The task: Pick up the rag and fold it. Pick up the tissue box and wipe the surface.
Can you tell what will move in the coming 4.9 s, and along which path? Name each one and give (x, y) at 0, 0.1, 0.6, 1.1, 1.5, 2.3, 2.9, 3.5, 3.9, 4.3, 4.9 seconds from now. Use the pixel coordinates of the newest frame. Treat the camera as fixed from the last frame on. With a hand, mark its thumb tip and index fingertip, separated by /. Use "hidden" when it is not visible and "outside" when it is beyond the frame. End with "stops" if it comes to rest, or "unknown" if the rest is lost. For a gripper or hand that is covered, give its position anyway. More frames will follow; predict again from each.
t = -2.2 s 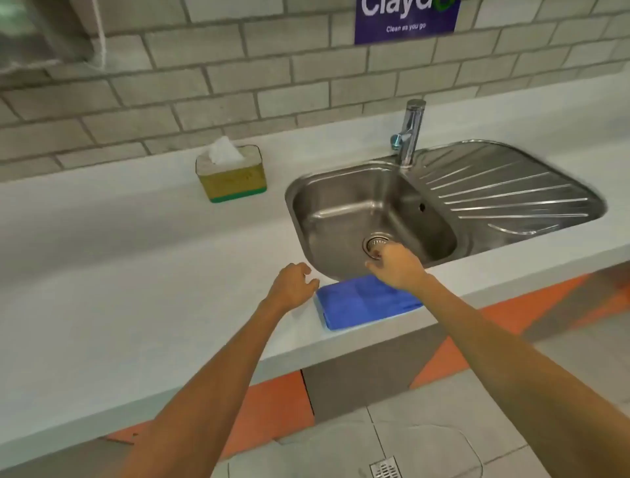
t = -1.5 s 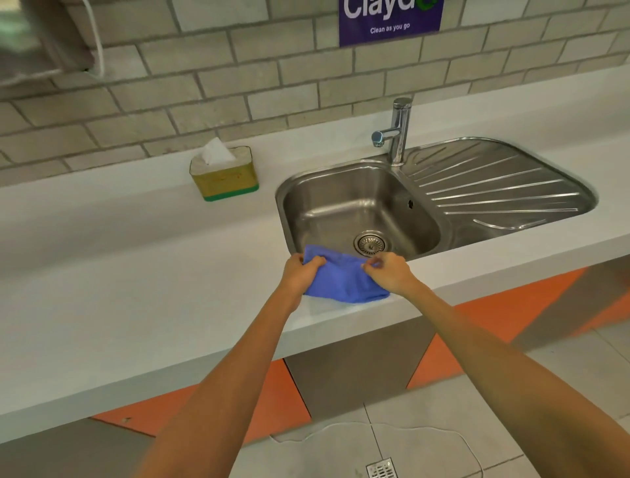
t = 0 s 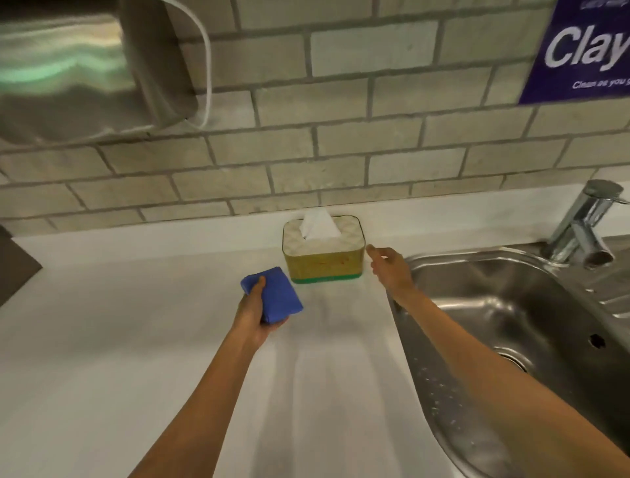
blue rag: (274, 294) (263, 280) (273, 244) (267, 260) (261, 277) (285, 272) (287, 286) (301, 275) (289, 274) (302, 298) (295, 289)
yellow and green tissue box: (324, 250) (324, 250) (322, 246) (323, 272) (323, 298) (324, 293) (324, 292) (321, 292) (322, 293) (321, 291) (316, 287)
left hand: (262, 281)/(277, 283) (253, 267)/(258, 265) (280, 240)/(278, 238) (279, 255)/(280, 254) (271, 267)/(267, 278) (314, 288)/(298, 261) (306, 295)/(291, 269) (328, 281)/(314, 256) (307, 280)/(296, 253) (316, 309)/(309, 284) (306, 295)/(298, 273)
right hand: (367, 244)/(368, 256) (365, 239)/(370, 242) (357, 237)/(349, 241) (358, 250)/(358, 262) (355, 259)/(360, 285) (348, 260)/(336, 277) (349, 260)/(338, 278) (348, 260)/(340, 280) (350, 261)/(342, 282) (350, 260)/(340, 281) (343, 255)/(341, 279)

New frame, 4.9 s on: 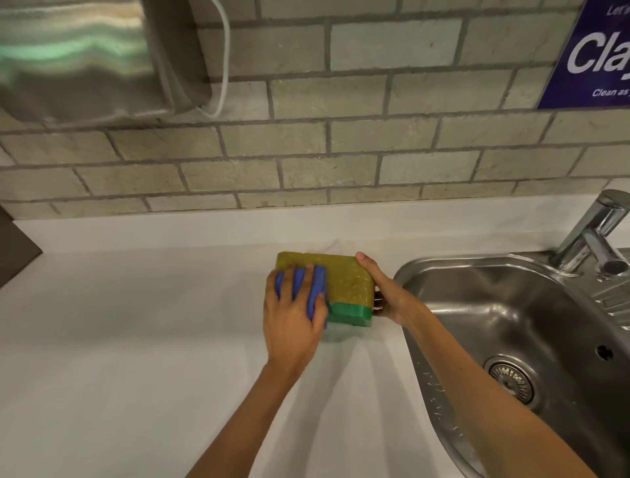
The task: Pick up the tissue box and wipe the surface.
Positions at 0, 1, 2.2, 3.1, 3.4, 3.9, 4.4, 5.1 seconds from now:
blue rag: (304, 287) (289, 282) (309, 281) (287, 307) (281, 316) (279, 311) (278, 299) (279, 313)
yellow and green tissue box: (325, 287) (326, 286) (320, 276) (319, 284) (312, 289) (315, 289) (324, 280) (331, 298)
left hand: (316, 294)/(307, 271) (299, 282)/(289, 263) (326, 279)/(301, 263) (298, 281)/(285, 290) (281, 297)/(273, 304) (297, 298)/(275, 298) (292, 282)/(278, 275) (290, 281)/(286, 286)
right hand: (355, 255)/(349, 280) (352, 250)/(352, 277) (334, 244)/(361, 268) (337, 294)/(356, 271) (315, 321)/(340, 289) (343, 323)/(357, 292) (367, 268)/(374, 258) (366, 274)/(376, 269)

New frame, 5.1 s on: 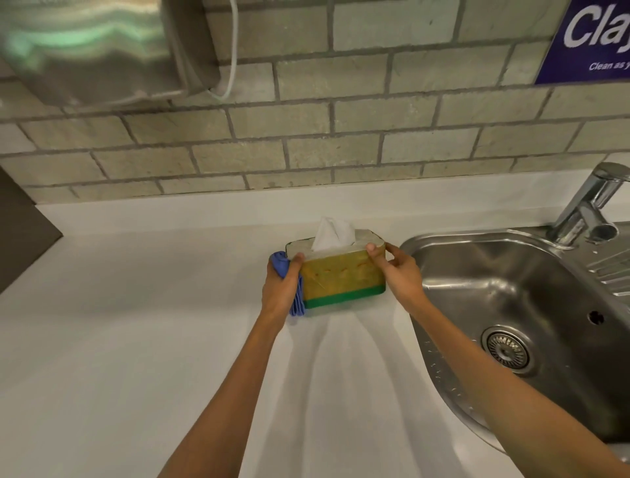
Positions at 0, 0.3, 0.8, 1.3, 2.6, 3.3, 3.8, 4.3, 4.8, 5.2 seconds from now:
blue rag: (288, 282) (289, 283) (288, 273) (294, 276) (313, 272) (321, 270) (336, 263) (340, 264) (338, 269) (343, 259)
yellow and green tissue box: (337, 268) (343, 275) (343, 270) (346, 269) (338, 270) (336, 268) (334, 265) (329, 265) (331, 261) (325, 258)
left hand: (298, 252)/(294, 258) (297, 245)/(294, 257) (297, 238)/(293, 249) (285, 255)/(292, 254) (331, 285)/(326, 259) (348, 279)/(341, 255) (360, 268)/(350, 245) (361, 266)/(349, 245) (356, 274)/(346, 248) (363, 266)/(352, 240)
right hand: (369, 244)/(379, 242) (370, 240)/(384, 251) (374, 232)/(352, 253) (375, 237)/(356, 253) (370, 240)/(353, 259) (374, 238)/(356, 261) (373, 242)/(358, 265) (368, 234)/(353, 260) (365, 227)/(359, 258) (361, 225)/(354, 258)

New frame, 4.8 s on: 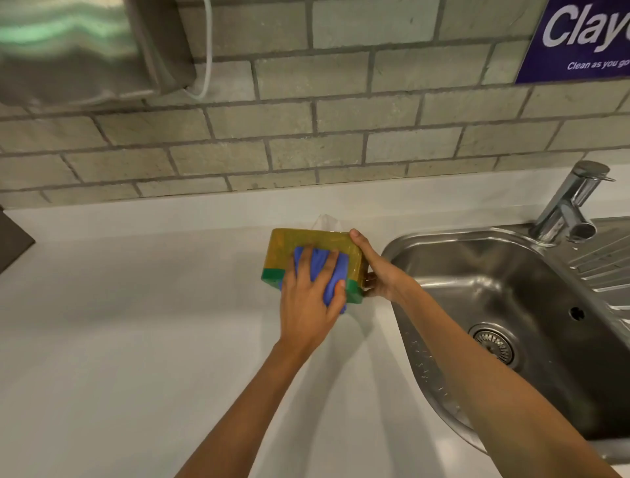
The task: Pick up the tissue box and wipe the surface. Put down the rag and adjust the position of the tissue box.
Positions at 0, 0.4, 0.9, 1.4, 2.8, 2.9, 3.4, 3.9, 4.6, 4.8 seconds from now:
blue rag: (321, 273) (326, 262) (326, 269) (304, 248) (277, 264) (275, 264) (302, 305) (367, 335) (487, 455) (489, 458)
yellow and green tissue box: (315, 264) (309, 261) (309, 260) (313, 256) (322, 256) stops
left hand: (339, 278)/(329, 251) (347, 269)/(336, 243) (347, 284)/(336, 253) (321, 244)/(301, 224) (285, 254)/(271, 257) (283, 252)/(273, 253) (286, 267)/(320, 291) (360, 327)/(376, 351) outside outside
right hand: (348, 230)/(343, 260) (343, 228)/(339, 261) (340, 227)/(337, 260) (335, 228)/(343, 247) (321, 276)/(331, 271) (323, 273)/(333, 267) (294, 327)/(298, 293) (405, 352)/(390, 338) outside outside/(588, 469)

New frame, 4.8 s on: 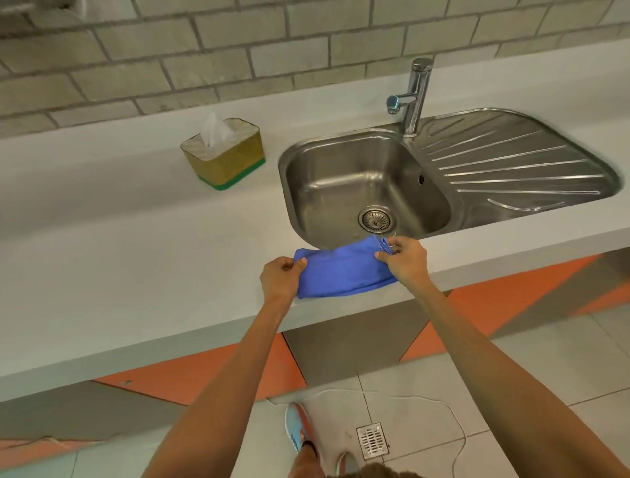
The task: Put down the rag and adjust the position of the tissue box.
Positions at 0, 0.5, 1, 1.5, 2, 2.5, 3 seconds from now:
blue rag: (345, 268) (343, 269) (341, 282) (341, 282) (341, 282) hidden hidden
yellow and green tissue box: (224, 154) (224, 154) (224, 154) (224, 154) (226, 154) (228, 138) (227, 134)
left hand: (302, 259)/(301, 271) (302, 259)/(283, 249) (252, 194)/(254, 197) (194, 169)/(194, 166) (193, 151)/(203, 158) (188, 123)/(197, 128) (187, 113)/(196, 122)
right hand: (375, 254)/(382, 245) (378, 246)/(384, 230) (315, 183)/(318, 181) (262, 142)/(266, 147) (256, 129)/(270, 131) (248, 132)/(260, 131) (245, 127)/(259, 127)

